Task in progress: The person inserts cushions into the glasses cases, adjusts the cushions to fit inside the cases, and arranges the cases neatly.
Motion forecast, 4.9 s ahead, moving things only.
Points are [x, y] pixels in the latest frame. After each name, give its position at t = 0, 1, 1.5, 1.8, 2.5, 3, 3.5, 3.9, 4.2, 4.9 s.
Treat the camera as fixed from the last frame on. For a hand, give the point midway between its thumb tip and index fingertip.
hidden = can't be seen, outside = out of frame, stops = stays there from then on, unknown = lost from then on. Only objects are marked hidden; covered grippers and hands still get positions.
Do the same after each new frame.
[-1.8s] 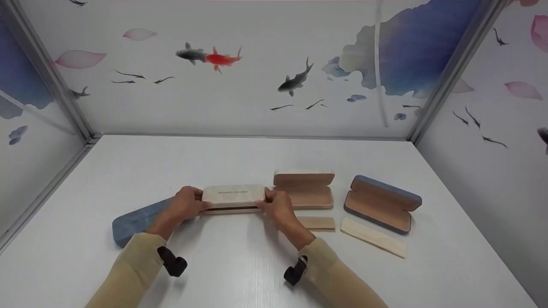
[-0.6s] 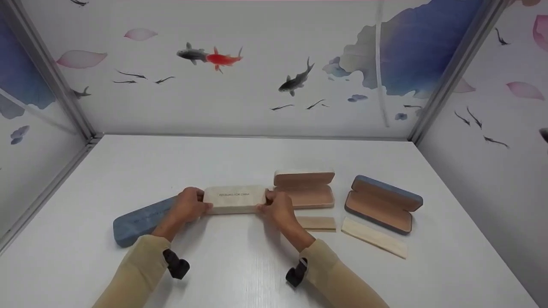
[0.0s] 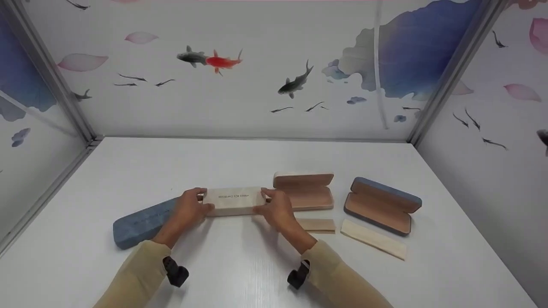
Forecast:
folded beige cloth cushion: [315, 226] [315, 226] [315, 226] [315, 226] [315, 226] [311, 223] [310, 224] [308, 222] [307, 221] [306, 215]
left hand: [215, 198] [248, 201] [271, 210] [279, 212] [286, 215] [287, 219] [287, 222] [287, 220] [285, 218] [283, 213]
right hand: [262, 199] [284, 204] [309, 208] [321, 210] [328, 216] [332, 219] [331, 223] [330, 223] [329, 220] [329, 212]

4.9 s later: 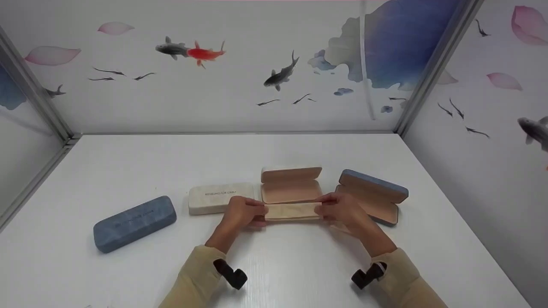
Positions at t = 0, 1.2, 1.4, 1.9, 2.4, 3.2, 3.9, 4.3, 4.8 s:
folded beige cloth cushion: [293, 211] [294, 192] [293, 189] [292, 188] [291, 189] [292, 191] stops
left hand: [272, 208] [272, 189] [271, 186] [271, 186] [272, 186] [271, 189] [268, 183] [268, 174] [268, 171]
right hand: [318, 206] [319, 188] [319, 185] [318, 182] [317, 181] [318, 183] [322, 181] [325, 170] [322, 166]

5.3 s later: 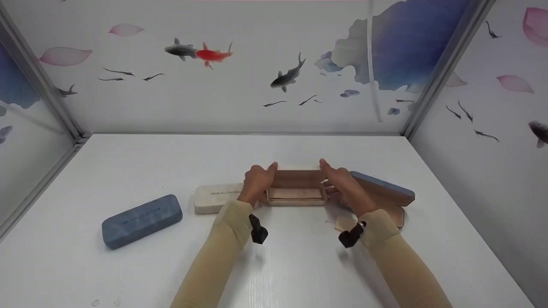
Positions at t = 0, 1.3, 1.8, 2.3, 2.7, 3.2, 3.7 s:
left hand: [275, 169] [277, 179] [278, 181] [276, 183] [276, 185] [276, 188] [276, 190]
right hand: [327, 169] [324, 179] [325, 180] [323, 186] [325, 190] stops

